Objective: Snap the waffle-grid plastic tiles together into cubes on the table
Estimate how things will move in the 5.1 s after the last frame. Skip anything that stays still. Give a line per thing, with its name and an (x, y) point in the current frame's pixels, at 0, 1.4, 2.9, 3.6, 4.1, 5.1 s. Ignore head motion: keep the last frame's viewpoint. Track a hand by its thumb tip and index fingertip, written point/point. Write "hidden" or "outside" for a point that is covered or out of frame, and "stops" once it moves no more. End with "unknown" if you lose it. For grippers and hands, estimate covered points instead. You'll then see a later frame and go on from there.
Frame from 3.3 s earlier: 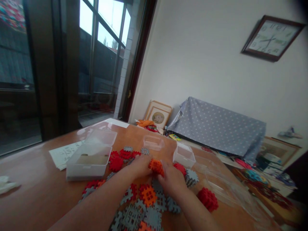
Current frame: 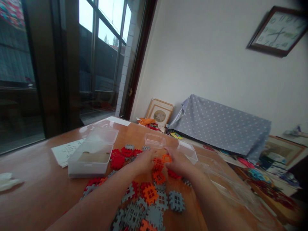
left hand: (153, 163)/(158, 152) (155, 158)/(158, 155) (159, 150)/(159, 149) (160, 142)/(159, 141) (154, 112)/(154, 115) (97, 166)/(97, 168)
right hand: (168, 164)/(164, 148) (169, 170)/(168, 175) (167, 165)/(166, 154) (160, 176)/(159, 164) outside/(78, 223) outside/(153, 224)

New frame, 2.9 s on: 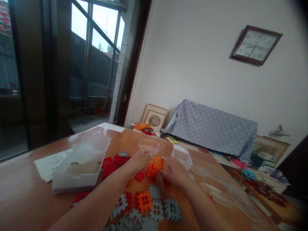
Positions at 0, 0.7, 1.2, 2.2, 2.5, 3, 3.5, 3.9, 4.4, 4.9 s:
left hand: (153, 157)/(153, 155) (153, 148)/(153, 147) (146, 119)/(147, 121) (85, 178)/(86, 181) (90, 219)/(96, 208) (107, 220)/(111, 207) outside/(157, 229) outside/(170, 211) (164, 223)/(161, 204) outside/(158, 213)
right hand: (162, 172)/(161, 160) (154, 184)/(153, 171) outside outside outside (206, 222)/(200, 224) outside (195, 219)/(189, 212) (194, 216)/(189, 210) (195, 218)/(189, 215)

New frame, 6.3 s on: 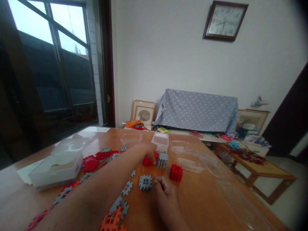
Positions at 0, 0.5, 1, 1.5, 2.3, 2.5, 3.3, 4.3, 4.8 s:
solid gray tile: (132, 174) (132, 174) (132, 174) (132, 174) (132, 174) (132, 174) (130, 174) (128, 165) (142, 186)
left hand: (154, 166)/(156, 152) (153, 166)/(157, 154) (152, 166)/(155, 155) (152, 163)/(153, 153) (149, 168)/(153, 153) (149, 166)/(154, 153) (128, 173)/(127, 169) (122, 162)/(126, 166) (136, 188)/(137, 187)
right hand: (156, 181)/(152, 187) (155, 181)/(152, 187) (155, 182)/(151, 189) (154, 182)/(151, 189) (154, 182)/(151, 191) (153, 183)/(151, 191) (153, 184)/(151, 187) (151, 184)/(150, 189) (145, 188)/(142, 197)

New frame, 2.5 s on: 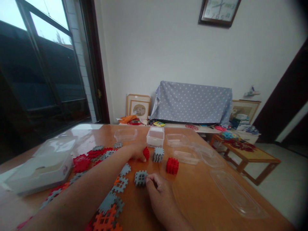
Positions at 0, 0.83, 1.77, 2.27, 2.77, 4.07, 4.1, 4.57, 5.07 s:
solid gray tile: (125, 169) (124, 171) (120, 163) (135, 185) (136, 181) (157, 150) (157, 150) (157, 153) (157, 153)
left hand: (144, 162)/(149, 148) (121, 171)/(121, 167) (114, 160)/(118, 164) (129, 187)/(130, 185) (131, 185)/(130, 188) (115, 170)/(117, 175) (114, 170)/(117, 174) (115, 170)/(116, 174) (103, 183)/(107, 182)
right hand: (148, 179)/(146, 187) (148, 180)/(146, 184) (145, 181)/(145, 185) (138, 187)/(136, 195) (135, 190)/(141, 177) (162, 155)/(159, 148) (162, 155)/(159, 148) (162, 154)/(161, 143) (143, 183)/(142, 174)

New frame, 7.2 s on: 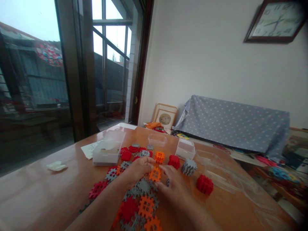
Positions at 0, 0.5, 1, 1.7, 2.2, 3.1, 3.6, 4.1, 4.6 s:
orange window tile: (155, 174) (159, 156) stops
orange window tile: (153, 225) (153, 225) (153, 225) (153, 225) (153, 225) (157, 226) (165, 207) (164, 224) (163, 220)
left hand: (155, 168)/(155, 163) (148, 158)/(148, 158) (145, 155)/(146, 158) (147, 156)/(147, 157) (148, 156)/(146, 157) (140, 152)/(139, 153) (151, 162)/(150, 163) (147, 175)/(149, 172) unknown
right hand: (158, 184)/(159, 167) (162, 163)/(163, 154) (161, 157)/(162, 151) (169, 174)/(171, 184) (168, 206)/(175, 219) outside/(155, 209) (164, 221)/(166, 201) outside/(163, 219) outside/(161, 210)

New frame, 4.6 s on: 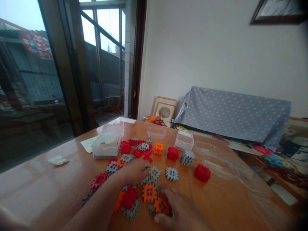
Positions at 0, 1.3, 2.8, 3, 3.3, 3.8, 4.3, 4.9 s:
solid gray tile: hidden (168, 171) (189, 151) stops
right hand: (159, 219)/(160, 197) (170, 183)/(174, 166) (193, 156)/(192, 150) (194, 154)/(193, 148) (188, 163)/(186, 157) (166, 186)/(165, 179) (167, 192)/(165, 187) (161, 218)/(158, 196)

